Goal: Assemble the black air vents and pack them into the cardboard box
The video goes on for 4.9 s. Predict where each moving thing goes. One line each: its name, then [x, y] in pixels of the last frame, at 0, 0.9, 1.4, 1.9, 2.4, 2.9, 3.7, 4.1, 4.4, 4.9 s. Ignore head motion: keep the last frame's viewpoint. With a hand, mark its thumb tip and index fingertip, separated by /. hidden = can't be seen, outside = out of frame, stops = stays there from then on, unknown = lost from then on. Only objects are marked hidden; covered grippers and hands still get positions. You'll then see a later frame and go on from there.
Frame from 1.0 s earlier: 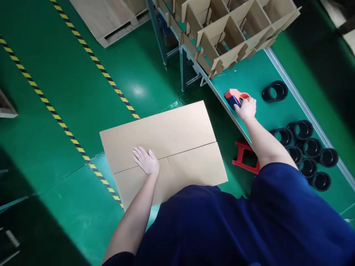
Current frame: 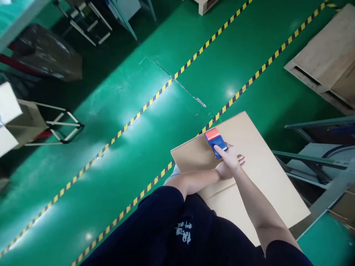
large brown cardboard box: [240, 180] [229, 166] [234, 170] [239, 176] [232, 185] [219, 166] [241, 177] [252, 194] [263, 210] [259, 202]
blue and orange tape dispenser: [216, 143] [216, 146] [219, 149] [219, 146] [269, 220] [294, 254] outside outside outside outside
left hand: [240, 168]/[246, 164] [206, 113]/[203, 115] [206, 134]/[202, 130] [211, 123]/[211, 124] [222, 144]/[225, 131] [231, 162]/[235, 150] [250, 235]/[247, 224] unknown
right hand: [213, 145]/[218, 148] [218, 153]/[224, 159] [219, 157]/[225, 165] [214, 154]/[216, 158] [250, 215]/[246, 214] [262, 237]/[261, 237] [255, 226]/[254, 224] [271, 262]/[260, 258] outside/[260, 256] [282, 249]/[265, 238]

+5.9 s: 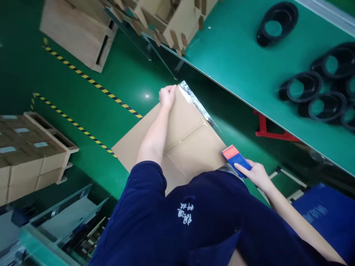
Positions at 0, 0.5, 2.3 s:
large brown cardboard box: [173, 140] [176, 140] [174, 151]
blue and orange tape dispenser: [236, 160] [238, 161] [154, 198]
left hand: [174, 87]/[174, 89] [176, 107]/[173, 103] [127, 134]/[128, 135]
right hand: [235, 166]/[237, 166] [237, 166]/[241, 170] [149, 203]/[158, 202]

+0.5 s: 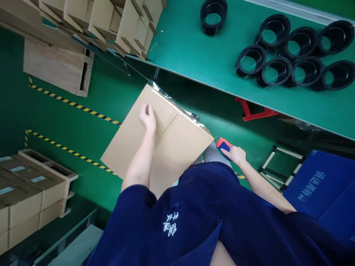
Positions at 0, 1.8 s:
large brown cardboard box: [158, 139] [158, 149]
blue and orange tape dispenser: [225, 146] [149, 202]
left hand: [150, 107]/[148, 105] [115, 145]/[116, 146]
right hand: [224, 151]/[230, 154] [144, 207]/[155, 205]

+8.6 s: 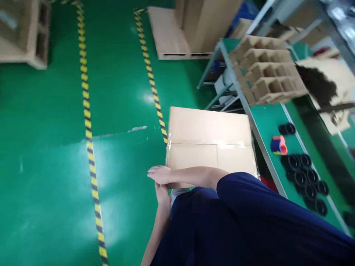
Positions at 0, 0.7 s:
large brown cardboard box: [211, 146] [219, 144]
left hand: [164, 177]/[161, 172] [239, 117]/[237, 112]
right hand: [155, 180]/[153, 181] [250, 177]/[243, 177]

